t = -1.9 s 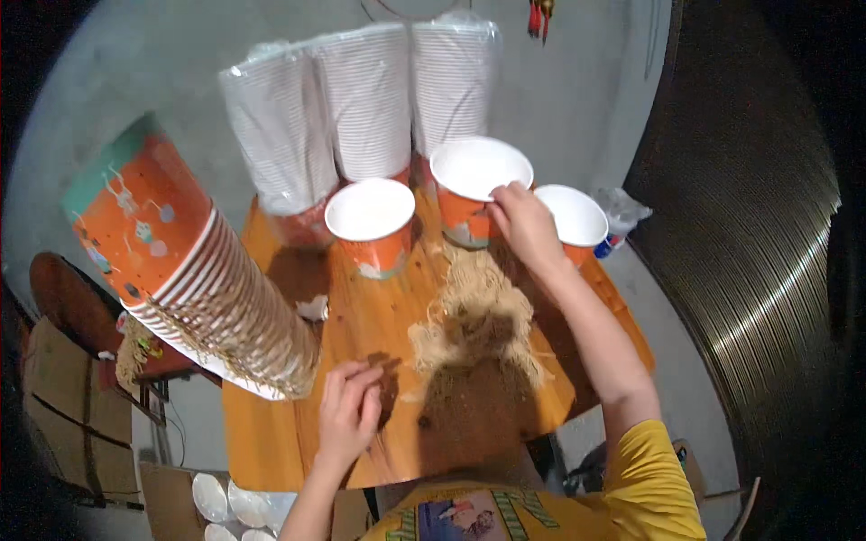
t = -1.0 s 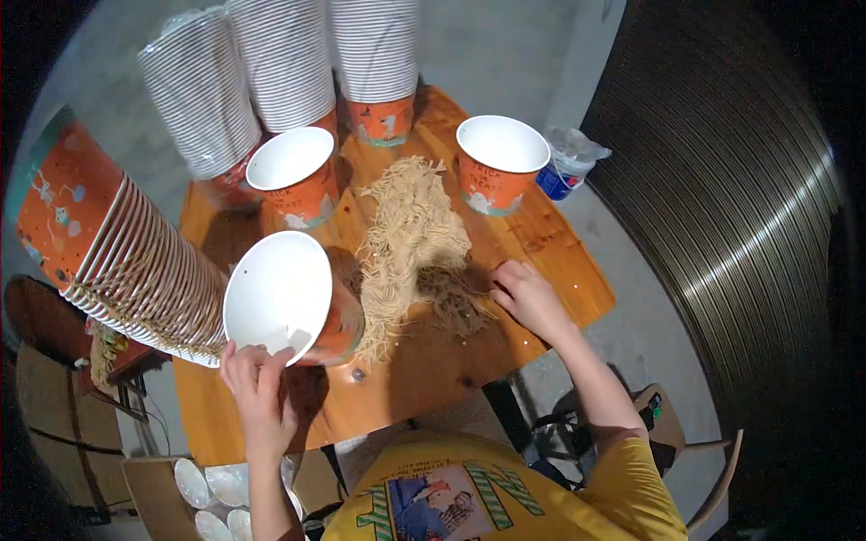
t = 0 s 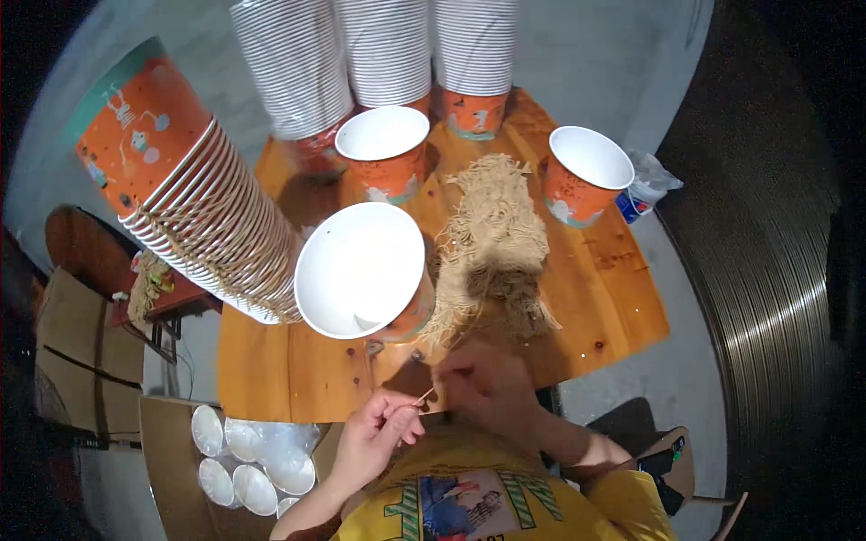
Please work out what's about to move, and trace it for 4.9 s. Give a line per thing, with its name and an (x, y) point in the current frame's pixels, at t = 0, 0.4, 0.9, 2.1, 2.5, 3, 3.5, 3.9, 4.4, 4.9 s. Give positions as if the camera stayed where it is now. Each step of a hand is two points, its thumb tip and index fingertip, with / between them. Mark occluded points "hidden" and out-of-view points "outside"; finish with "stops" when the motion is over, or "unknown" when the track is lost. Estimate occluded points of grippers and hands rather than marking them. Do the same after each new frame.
orange paper bucket with white interior: (365, 273) (365, 273) (365, 273) (378, 292) (375, 280) (377, 276) (373, 274) (373, 273) (368, 275) (372, 269)
piece of tan twine: (428, 395) (410, 391) (410, 387) (417, 332) (410, 328) (398, 338) (400, 313) (398, 322) (417, 301) (437, 276)
left hand: (409, 413)/(414, 404) (401, 403)/(397, 392) (394, 400)/(395, 388) (347, 305)/(359, 282) (360, 330)/(371, 306) (365, 333)/(377, 310) (375, 337)/(393, 301) (384, 339)/(403, 301) (409, 312)/(406, 321) (420, 283)/(423, 278)
right hand: (438, 388)/(436, 380) (448, 369)/(442, 355) (420, 383)/(421, 380) (426, 330)/(432, 329) (422, 332)/(428, 326) (408, 349)/(415, 338) (415, 318)/(423, 312) (416, 315)/(424, 309) (423, 319)/(431, 310) (431, 290)/(438, 280)

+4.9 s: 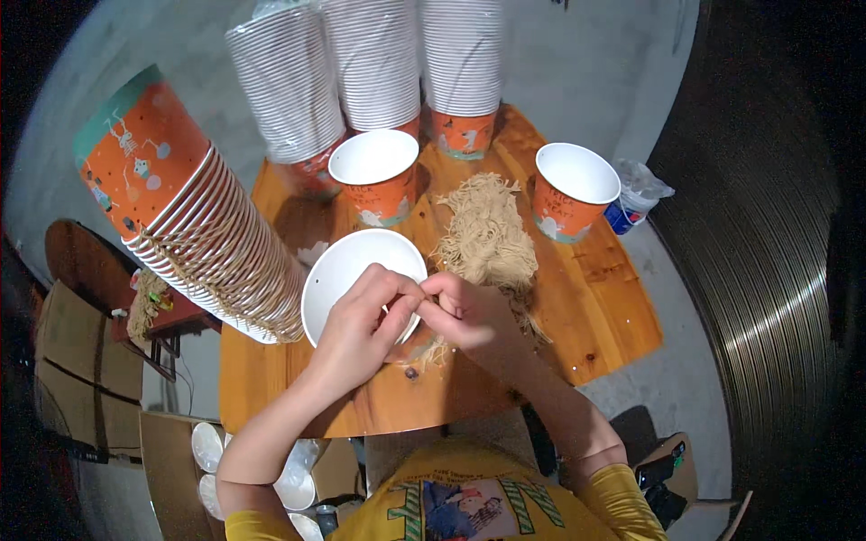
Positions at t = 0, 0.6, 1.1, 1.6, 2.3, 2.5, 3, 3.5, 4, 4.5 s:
orange paper bucket with white interior: (365, 291) (372, 304) (384, 312) (341, 373) (352, 347) (360, 332) (357, 331) (359, 328) stops
piece of tan twine: (425, 298) (438, 322) (408, 312) (356, 349) (405, 299) (428, 313) (423, 309) (419, 308) (418, 325) (426, 322)
left hand: (410, 304)/(413, 299) (422, 305)/(421, 293) (407, 310)/(396, 309) (365, 365)/(351, 358) (416, 347)/(422, 351) (424, 322)/(429, 331) (423, 321)/(422, 331) (414, 328)/(416, 328) (409, 329)/(410, 319) (416, 334)/(413, 320)
right hand: (422, 310)/(428, 300) (438, 286)/(434, 288) (404, 297)/(400, 290) (363, 342)/(354, 336) (414, 265)/(404, 262) (448, 284)/(440, 277) (437, 337)/(442, 336) (423, 338)/(431, 334) (432, 344)/(426, 335) (432, 347)/(428, 311)

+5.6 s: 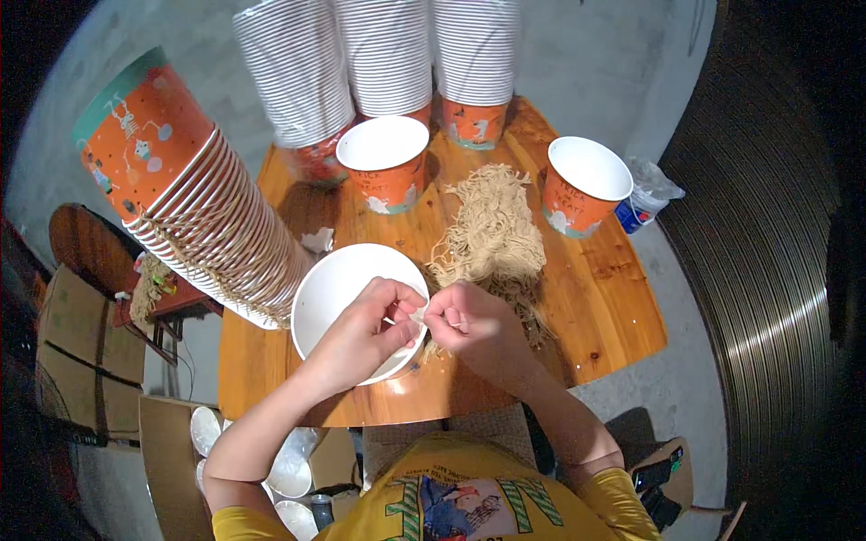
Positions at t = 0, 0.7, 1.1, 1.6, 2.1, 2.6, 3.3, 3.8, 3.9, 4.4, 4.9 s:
left hand: (418, 326)/(414, 304) (411, 324)/(413, 309) (412, 324)/(413, 306) (409, 322)/(403, 318) (413, 316)/(405, 298) (417, 308)/(409, 294) (418, 310)/(410, 298) (420, 316)/(410, 297) (421, 316)/(410, 296) (430, 324)/(420, 302) (428, 316)/(417, 300)

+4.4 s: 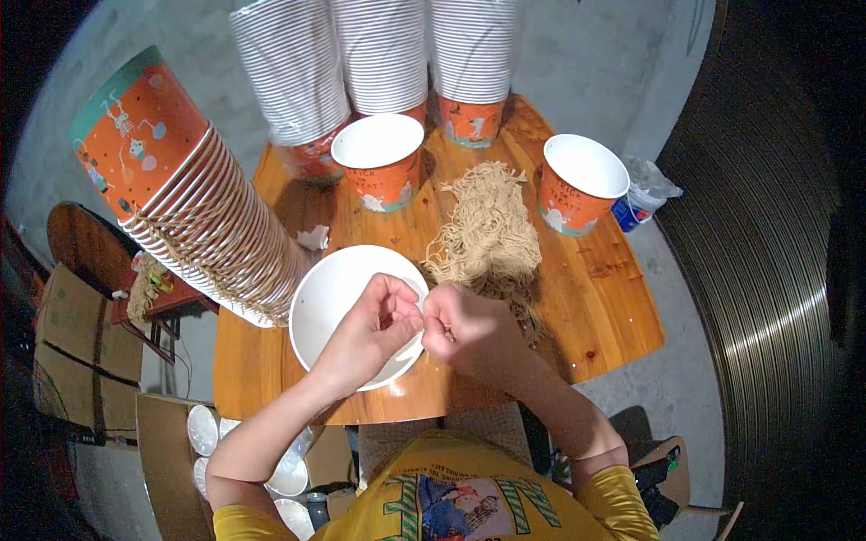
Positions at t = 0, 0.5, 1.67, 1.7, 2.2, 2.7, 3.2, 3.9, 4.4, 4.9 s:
piece of tan twine: (421, 325) (422, 323) (421, 314) (421, 314) (421, 326) (422, 334) (418, 337) (418, 348) (416, 354) (403, 373)
left hand: (423, 322)/(412, 301) (421, 315)/(410, 298) (418, 330)/(416, 303) (419, 331)/(416, 304) (404, 322)/(407, 317) (407, 323)/(408, 319) (407, 331)/(410, 322) (404, 341)/(406, 328) (363, 357)/(368, 340) (397, 368)/(425, 361)
right hand: (431, 318)/(433, 311) (427, 321)/(423, 316) (429, 316)/(430, 312) (430, 315)/(431, 312) (436, 328)/(436, 326) (433, 339)/(431, 341) (422, 357)/(422, 358) (424, 365)/(426, 363) (416, 382)/(411, 378) (408, 413)/(400, 415)

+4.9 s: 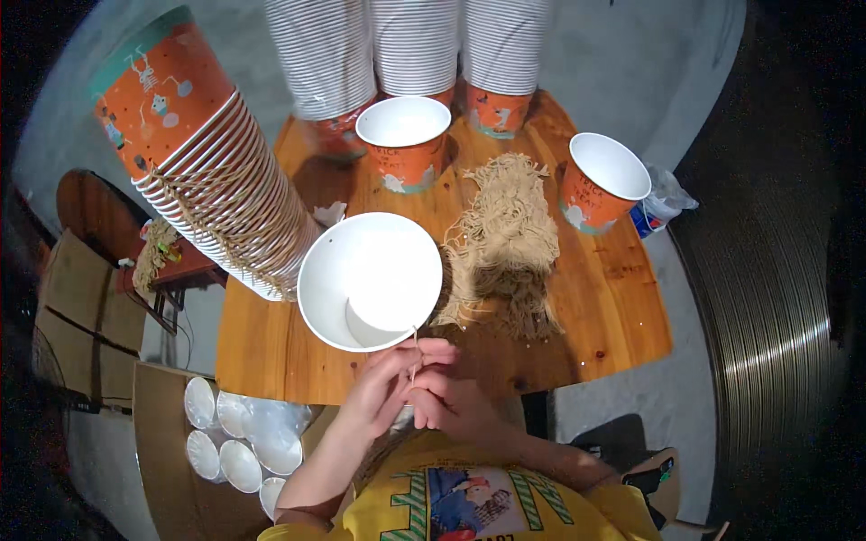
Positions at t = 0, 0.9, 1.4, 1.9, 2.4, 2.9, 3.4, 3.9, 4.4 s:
orange paper bucket with white interior: (371, 283) (375, 265) (376, 268) (377, 267) (372, 259) (367, 252) (377, 243) (371, 273) (374, 269)
piece of tan twine: (415, 356) (399, 356) (407, 353) (404, 357) (397, 357) (432, 371) (471, 344) (413, 256) (435, 264)
left hand: (410, 350)/(440, 345) (389, 347)/(414, 338) (402, 354)/(417, 338) (395, 345)/(404, 342) (377, 325)/(388, 326) (385, 356)/(391, 339) (420, 296)/(397, 270) (317, 291)/(309, 296) (451, 353)/(446, 338)
right hand: (417, 397)/(408, 399) (413, 393)/(405, 387) (417, 392)/(411, 391) (413, 391)/(408, 390) (416, 396)/(414, 389) (509, 460)/(490, 450) (593, 408)/(567, 422) (495, 249)/(479, 268) (494, 270)/(479, 287)

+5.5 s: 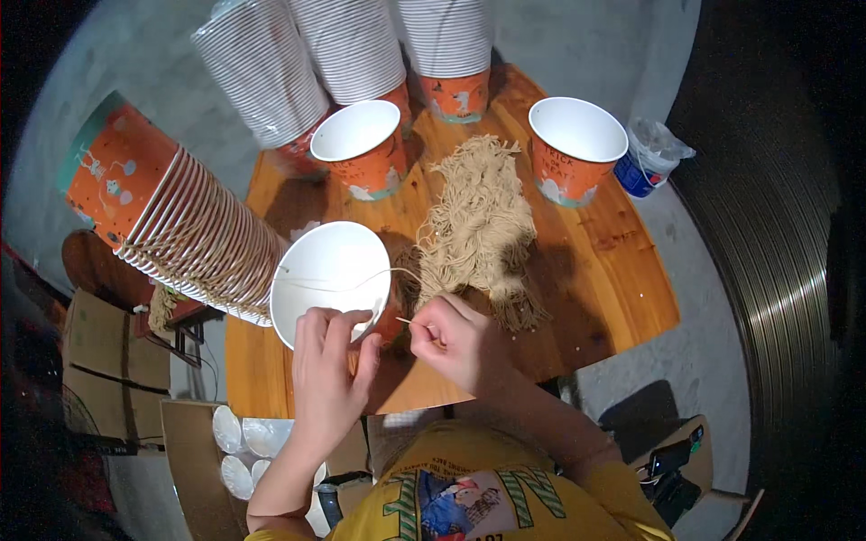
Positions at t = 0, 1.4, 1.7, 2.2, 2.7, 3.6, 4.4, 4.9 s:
piece of tan twine: (383, 272) (375, 274) (385, 285) (383, 289) (383, 287) (404, 296) stops
left hand: (368, 338)/(362, 318) (361, 297)/(359, 299) (379, 297)/(374, 294) (381, 288)/(379, 286) (390, 301)/(388, 283) (399, 305)/(404, 304) (398, 296)/(403, 294) (392, 295)/(398, 292)
right hand: (422, 331)/(426, 329) (407, 305)/(410, 290) (395, 300)/(395, 294) (393, 300)/(397, 296) (391, 295)/(392, 293) (397, 274)/(385, 268) (405, 312)/(410, 310) (415, 316)/(405, 312)

